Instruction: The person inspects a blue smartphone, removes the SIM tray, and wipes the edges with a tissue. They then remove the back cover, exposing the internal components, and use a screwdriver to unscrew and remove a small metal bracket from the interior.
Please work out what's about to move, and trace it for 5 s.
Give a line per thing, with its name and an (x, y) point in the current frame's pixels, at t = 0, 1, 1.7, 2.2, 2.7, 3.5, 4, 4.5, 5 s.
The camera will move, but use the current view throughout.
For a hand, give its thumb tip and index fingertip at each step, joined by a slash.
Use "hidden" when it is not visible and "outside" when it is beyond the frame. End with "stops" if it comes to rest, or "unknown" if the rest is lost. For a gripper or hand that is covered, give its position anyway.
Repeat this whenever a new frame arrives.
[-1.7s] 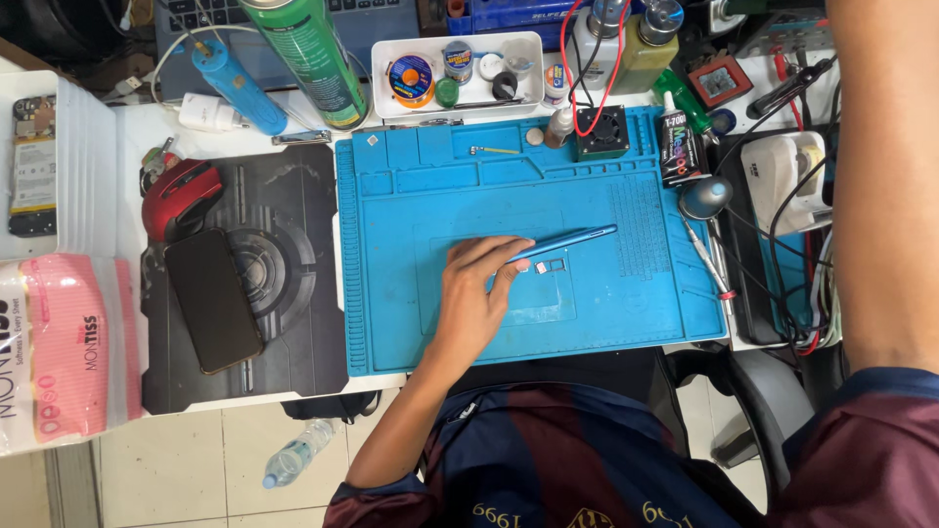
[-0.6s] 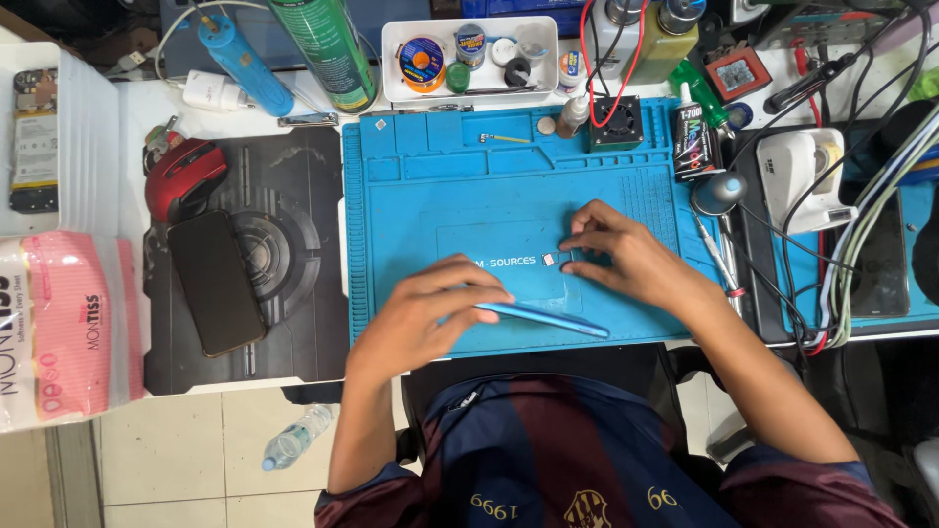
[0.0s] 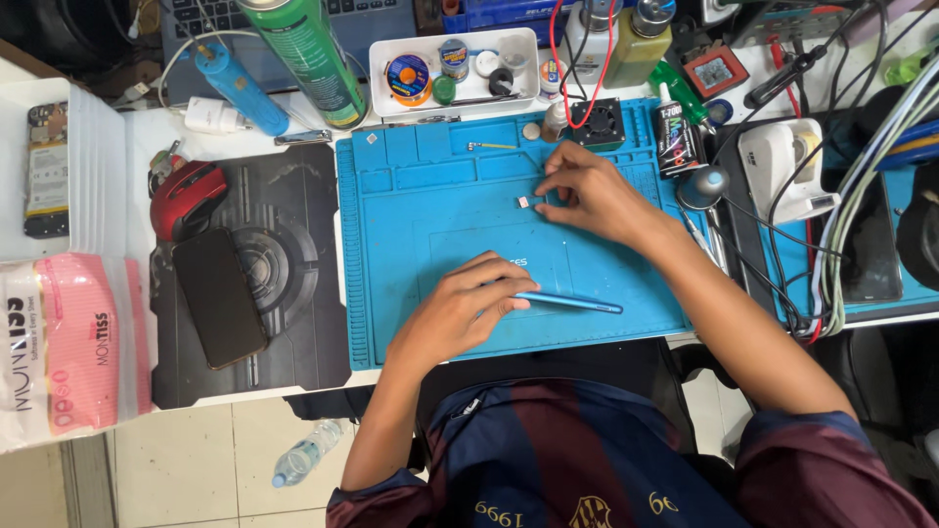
blue smartphone: (550, 299) (554, 266) (557, 236) stops
SIM tray with card: (530, 201) (526, 192) (532, 181) stops
left hand: (527, 308)/(533, 289) (530, 278)/(534, 259) (520, 249)/(525, 234) stops
right hand: (542, 217)/(539, 197) (549, 193)/(539, 175) (619, 224)/(624, 221) (611, 244)/(621, 242) (610, 242)/(619, 240) (615, 241)/(623, 238) (618, 236)/(621, 229) (614, 235)/(617, 229) (596, 239)/(609, 239)

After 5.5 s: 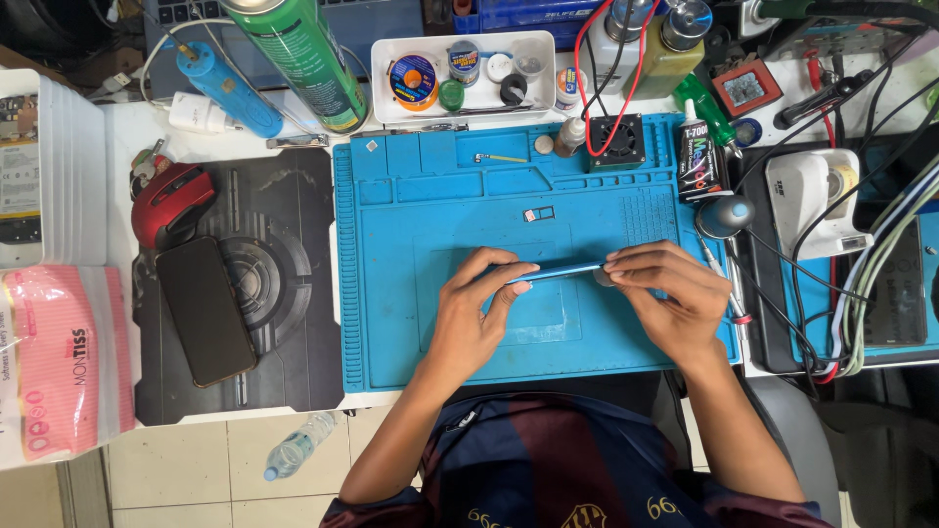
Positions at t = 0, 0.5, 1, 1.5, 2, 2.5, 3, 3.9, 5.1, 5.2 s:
small grey pry pick: (603, 277) (592, 284) (586, 278) (577, 280) (563, 285) (559, 289) (551, 293) (557, 294) (570, 289) (569, 289)
right hand: (610, 277)/(616, 274) (594, 283)/(604, 285) (588, 276)/(597, 279) (582, 283)/(591, 278) (564, 286)/(573, 284) (562, 290)/(570, 285) (552, 300)/(562, 292) (558, 297)/(569, 294) (572, 289)/(580, 290) (570, 290)/(579, 289)

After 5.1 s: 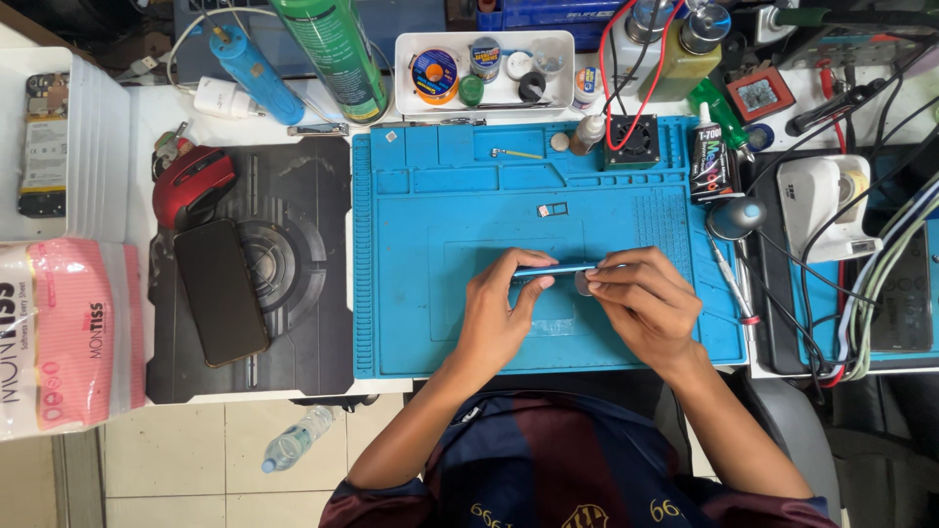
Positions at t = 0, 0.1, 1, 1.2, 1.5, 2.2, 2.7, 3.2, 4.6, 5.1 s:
blue smartphone: (569, 268) (570, 269) (567, 269) (568, 270) (567, 270) (557, 272) (585, 281) (586, 289) (604, 293) (600, 286)
small grey pry pick: (582, 283) (581, 283) (548, 288) (538, 289) (521, 288) (580, 274) hidden hidden hidden (635, 290)
left hand: (551, 277)/(543, 265) (551, 277)/(543, 265) (537, 282)/(539, 265) (524, 288)/(537, 265) (524, 288)/(534, 264) (566, 280)/(553, 253) (596, 292)/(596, 261) (600, 300)/(603, 270) (604, 309)/(616, 274) (618, 293)/(617, 266)
right hand: (584, 283)/(593, 284) (583, 284)/(592, 283) (552, 288)/(562, 287) (545, 290)/(552, 288) (534, 287)/(536, 284) (573, 274)/(595, 272) (600, 290)/(624, 292) (607, 295)/(630, 299) (635, 294)/(649, 292) (634, 294)/(647, 293)

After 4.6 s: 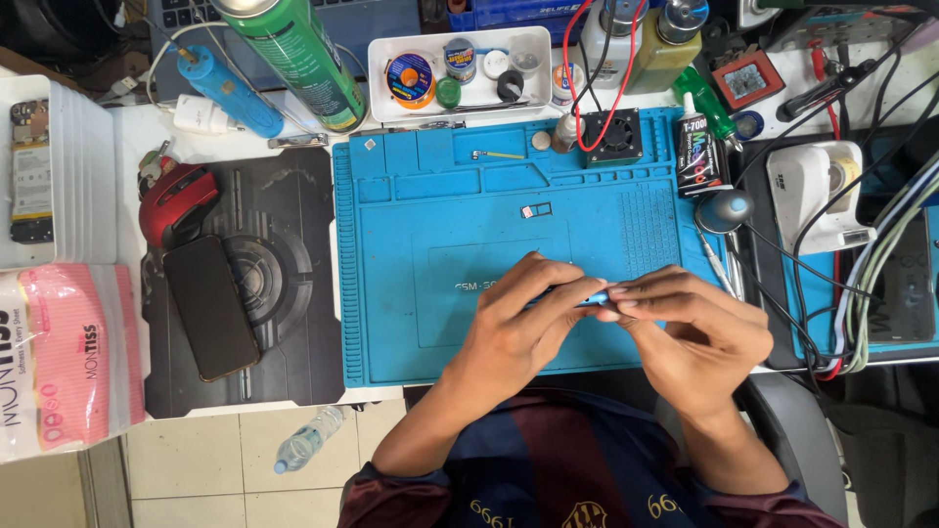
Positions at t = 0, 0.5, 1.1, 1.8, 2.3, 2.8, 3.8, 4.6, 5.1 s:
blue smartphone: (584, 299) (580, 292) (574, 280) (567, 295) stops
small grey pry pick: hidden (614, 295) (608, 286) (573, 305) (559, 308) hidden hidden hidden hidden
left hand: (585, 315)/(593, 281) (600, 298)/(596, 272) (606, 287)/(580, 264) (605, 283)/(575, 281) (602, 286)/(575, 285) (596, 300)/(576, 291) (617, 302)/(607, 286) (598, 291)/(597, 285) (576, 302)/(576, 288)
right hand: (616, 299)/(629, 297) (614, 299)/(626, 299) (603, 295)/(619, 287) (570, 315)/(581, 305) (565, 322)/(561, 308) (584, 315)/(601, 310) (635, 301)/(644, 301) (622, 301)/(625, 293) (612, 299)/(617, 292)

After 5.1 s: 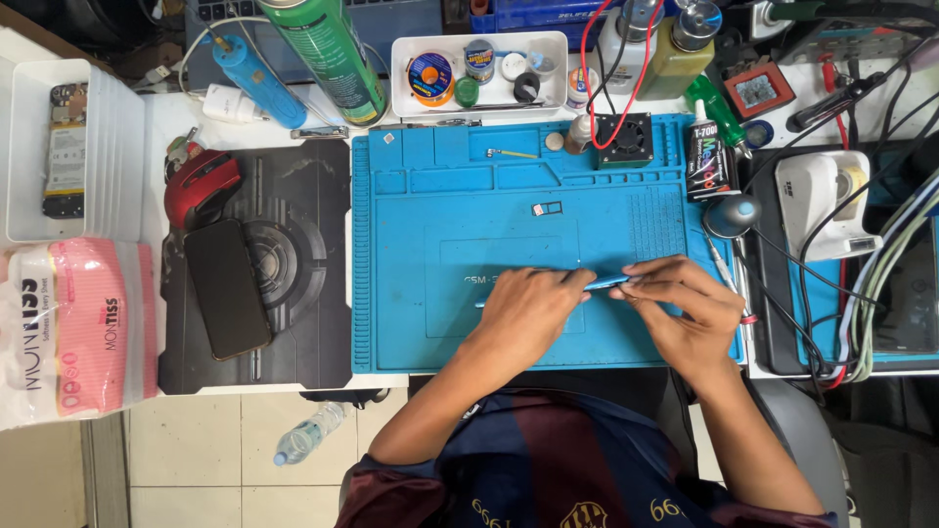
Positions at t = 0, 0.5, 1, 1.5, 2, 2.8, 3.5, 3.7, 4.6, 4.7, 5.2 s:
blue smartphone: (572, 289) (576, 290) (558, 286) (552, 285) (551, 284) (563, 293) stops
left hand: (583, 296)/(583, 282) (569, 308)/(571, 285) (553, 297)/(550, 279) (553, 297)/(550, 279) (551, 298)/(544, 280) (536, 306)/(537, 287) (528, 308)/(527, 288) (531, 309)/(530, 289) stops
right hand: (619, 293)/(624, 285) (604, 302)/(611, 292) (572, 294)/(579, 285) (575, 292)/(577, 280) (600, 288)/(609, 276) (657, 277)/(672, 239) (867, 239)/(871, 239) (872, 237)/(875, 239) (891, 241)/(861, 238) (890, 247)/(861, 241) (856, 270)/(843, 270)

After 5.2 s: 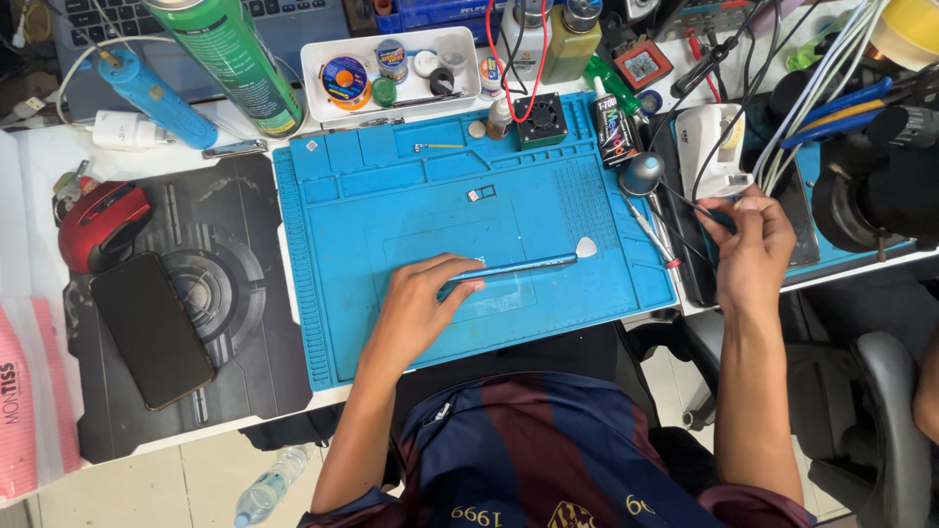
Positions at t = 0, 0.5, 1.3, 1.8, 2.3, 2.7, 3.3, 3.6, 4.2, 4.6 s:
blue smartphone: (506, 268) (507, 267) (508, 264) (493, 275) stops
right hand: (744, 202)/(734, 204) (746, 201)/(733, 205) (723, 189)/(719, 199) (512, 270)/(515, 263) (476, 271)/(487, 264) (478, 272)/(484, 266) (474, 273)/(486, 266) (473, 273)/(489, 264) (475, 272)/(493, 263) (489, 270)/(498, 263)

